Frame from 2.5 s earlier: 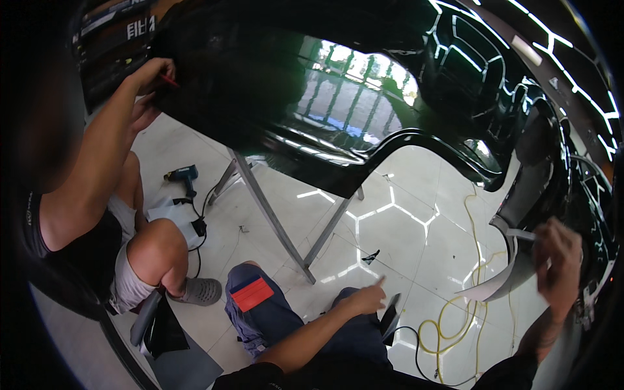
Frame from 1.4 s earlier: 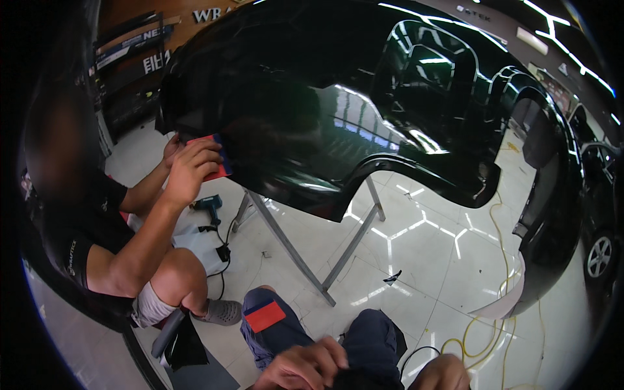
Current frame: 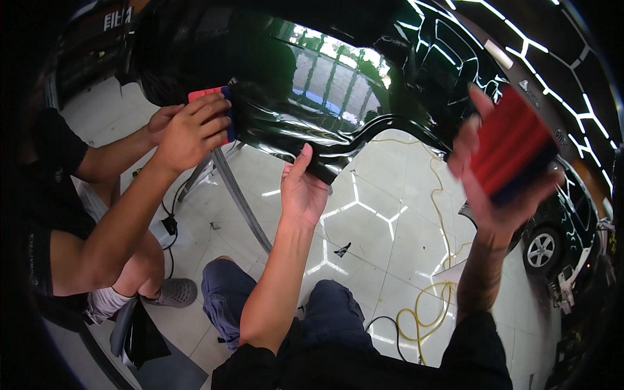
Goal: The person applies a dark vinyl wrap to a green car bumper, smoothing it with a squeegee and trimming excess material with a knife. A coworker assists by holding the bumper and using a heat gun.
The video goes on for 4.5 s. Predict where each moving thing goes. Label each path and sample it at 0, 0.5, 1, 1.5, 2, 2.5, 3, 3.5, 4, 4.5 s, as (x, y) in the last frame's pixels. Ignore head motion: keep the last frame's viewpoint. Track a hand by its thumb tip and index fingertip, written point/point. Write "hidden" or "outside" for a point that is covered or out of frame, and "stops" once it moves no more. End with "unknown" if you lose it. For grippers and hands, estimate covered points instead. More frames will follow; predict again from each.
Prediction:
red squeegee with blue felt edge: (512, 146) (357, 58) (333, 107) (343, 126) (335, 141) (349, 108) (347, 115) (345, 117) (332, 120) (338, 132)
dark green vinyl wrap sheet: (302, 122) (296, 125) (291, 123) (291, 116) (283, 113) (296, 121) (298, 122) (299, 121) (292, 123) (293, 123)
left hand: (306, 144)/(307, 144) (296, 156)/(303, 149) (299, 153)/(305, 143) (303, 146)/(312, 143) (308, 154)/(316, 145) (356, 161)/(362, 159) (350, 150)/(358, 156) (349, 154)/(361, 158) (338, 186)/(360, 171) (311, 170)/(319, 165)
right hand: (569, 184)/(473, 92) (360, 75)/(376, 44) (371, 100)/(338, 85) (367, 104)/(346, 106) (358, 118)/(349, 124) (386, 94)/(358, 85) (381, 102)/(360, 91) (379, 103)/(355, 93) (365, 104)/(341, 100) (369, 116)/(352, 112)

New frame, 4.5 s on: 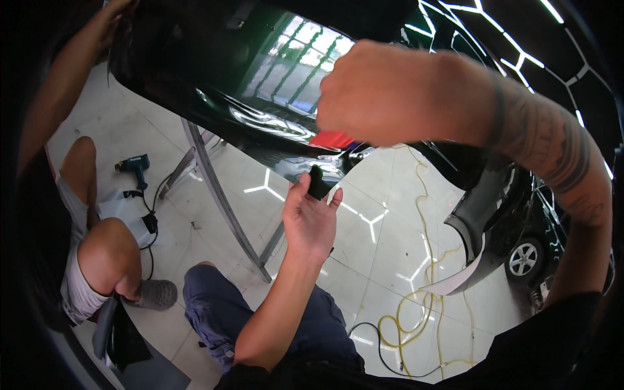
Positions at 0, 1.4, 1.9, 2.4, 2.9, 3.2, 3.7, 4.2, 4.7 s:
red squeegee with blue felt edge: (334, 139) (324, 83) (289, 71) (273, 67) (271, 66) (269, 66) (260, 60) (251, 50) (260, 67)
dark green vinyl wrap sheet: (283, 125) (258, 122) (251, 119) (252, 122) (251, 123) (249, 121) (250, 115) (249, 116) (242, 120)
left hand: (299, 177)/(307, 171) (274, 154)/(284, 149) (229, 121)/(240, 116) (230, 132)/(235, 124) (230, 135)/(237, 124) (228, 136)/(235, 124) (236, 137)/(245, 123) (235, 139)/(241, 137) (230, 144)/(234, 140)
right hand: (367, 123)/(350, 118) (329, 97)/(338, 77) (298, 83)/(308, 52) (281, 78)/(288, 46) (279, 76)/(288, 48) (278, 75)/(287, 48) (267, 67)/(272, 39) (264, 58)/(265, 38) (268, 76)/(266, 45)

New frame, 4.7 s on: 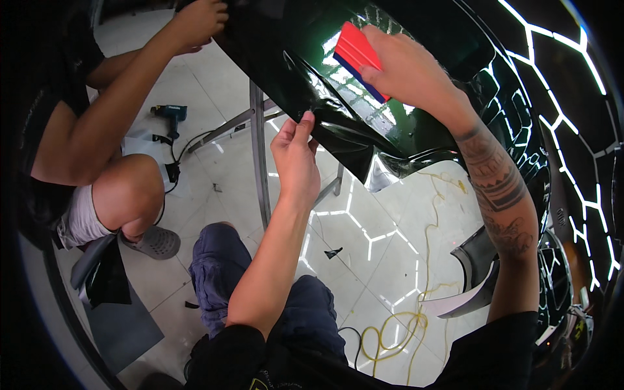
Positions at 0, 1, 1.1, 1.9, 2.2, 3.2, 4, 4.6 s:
red squeegee with blue felt edge: (360, 58) (320, 56) (319, 58) (380, 124) (404, 117) (388, 133) (387, 149) (403, 130)
dark green vinyl wrap sheet: (330, 97) (338, 110) (338, 111) (343, 100) (345, 109) (348, 118) (352, 115) (354, 111)
left hand: (308, 115)/(311, 113) (306, 92)/(321, 89) (306, 92)/(321, 89) (302, 119)/(311, 116) (353, 134)/(355, 134) (369, 167)/(374, 169) (380, 165)/(380, 163) (395, 173)/(395, 175)
right hand: (366, 68)/(370, 42) (335, 69)/(336, 55) (335, 70)/(334, 55) (394, 130)/(394, 122) (421, 126)/(402, 88) (411, 131)/(387, 114) (405, 139)/(405, 136) (433, 127)/(397, 109)

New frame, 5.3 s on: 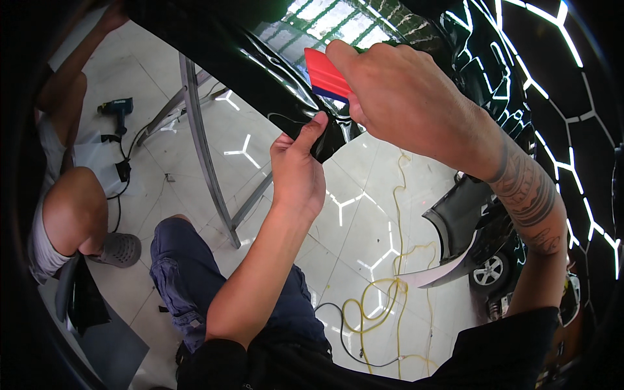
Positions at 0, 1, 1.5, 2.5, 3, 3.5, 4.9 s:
red squeegee with blue felt edge: (330, 77) (339, 58) (329, 104) (289, 42) (319, 85) (326, 94) (320, 99)
dark green vinyl wrap sheet: (288, 73) (282, 68) (287, 63) (258, 53) (273, 62) (284, 62) (286, 64)
left hand: (316, 117)/(318, 116) (271, 107)/(285, 103) (278, 105)/(287, 98) (257, 69)/(267, 63) (332, 140)/(329, 144) (330, 126)/(328, 133) (273, 131)/(309, 119)
right hand: (361, 95)/(353, 65) (359, 84)/(351, 53) (370, 93)/(333, 83) (307, 63)/(315, 36) (353, 71)/(325, 67) (368, 89)/(346, 80) (354, 104)/(348, 99)

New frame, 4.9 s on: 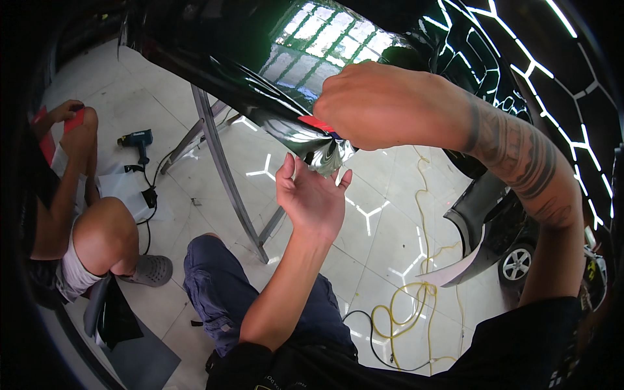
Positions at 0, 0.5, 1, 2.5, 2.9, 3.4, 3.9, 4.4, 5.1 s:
red squeegee with blue felt edge: (320, 124) (312, 113) hidden (346, 72) (350, 83) (346, 104) (344, 115) (346, 89) (357, 114)
dark green vinyl wrap sheet: (288, 96) (284, 90) (276, 85) (292, 91) (291, 94) (294, 96) (294, 94) (281, 89) (292, 92)
left hand: (285, 155)/(316, 141) (288, 150)/(313, 131) (288, 148)/(312, 133) (366, 131)/(372, 139) (367, 136)/(372, 141) (365, 139)/(370, 146) (359, 142)/(368, 146) (351, 211)/(370, 179) (303, 150)/(306, 140)
right hand: (350, 124)/(344, 120) (350, 111)/(337, 104) (350, 120)/(345, 116) (385, 69)/(367, 56) (383, 87)/(372, 72) (383, 100)/(373, 91) (388, 106)/(382, 103) (389, 90)/(383, 83) (379, 97)/(372, 93)

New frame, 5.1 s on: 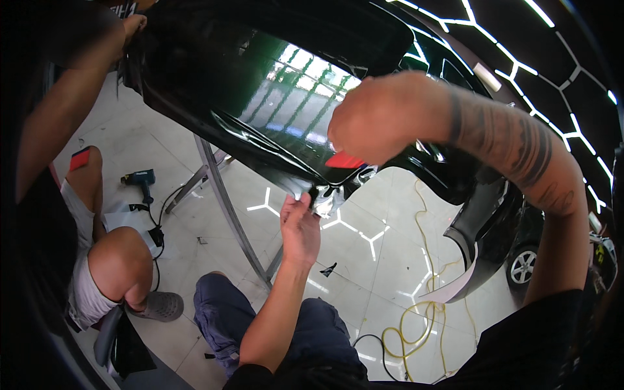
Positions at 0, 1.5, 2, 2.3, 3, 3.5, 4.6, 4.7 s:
red squeegee with blue felt edge: (346, 160) (238, 123) (223, 128) (223, 113) (222, 123) (284, 155) (264, 290) (237, 299)
dark green vinyl wrap sheet: (288, 144) (260, 131) (257, 133) (261, 131) (271, 136) (276, 135) (275, 142) (275, 142)
left hand: (301, 194)/(303, 184) (254, 139)/(249, 134) (252, 140)/(252, 134) (250, 137)/(253, 131) (246, 142)/(254, 132) (243, 148)/(256, 134) (255, 295)/(246, 266) (241, 306)/(228, 281)
right hand: (364, 143)/(359, 139) (281, 120)/(286, 97) (277, 126)/(279, 105) (276, 116)/(279, 97) (272, 120)/(268, 110) (324, 159)/(321, 142) (304, 371)/(286, 348) outside

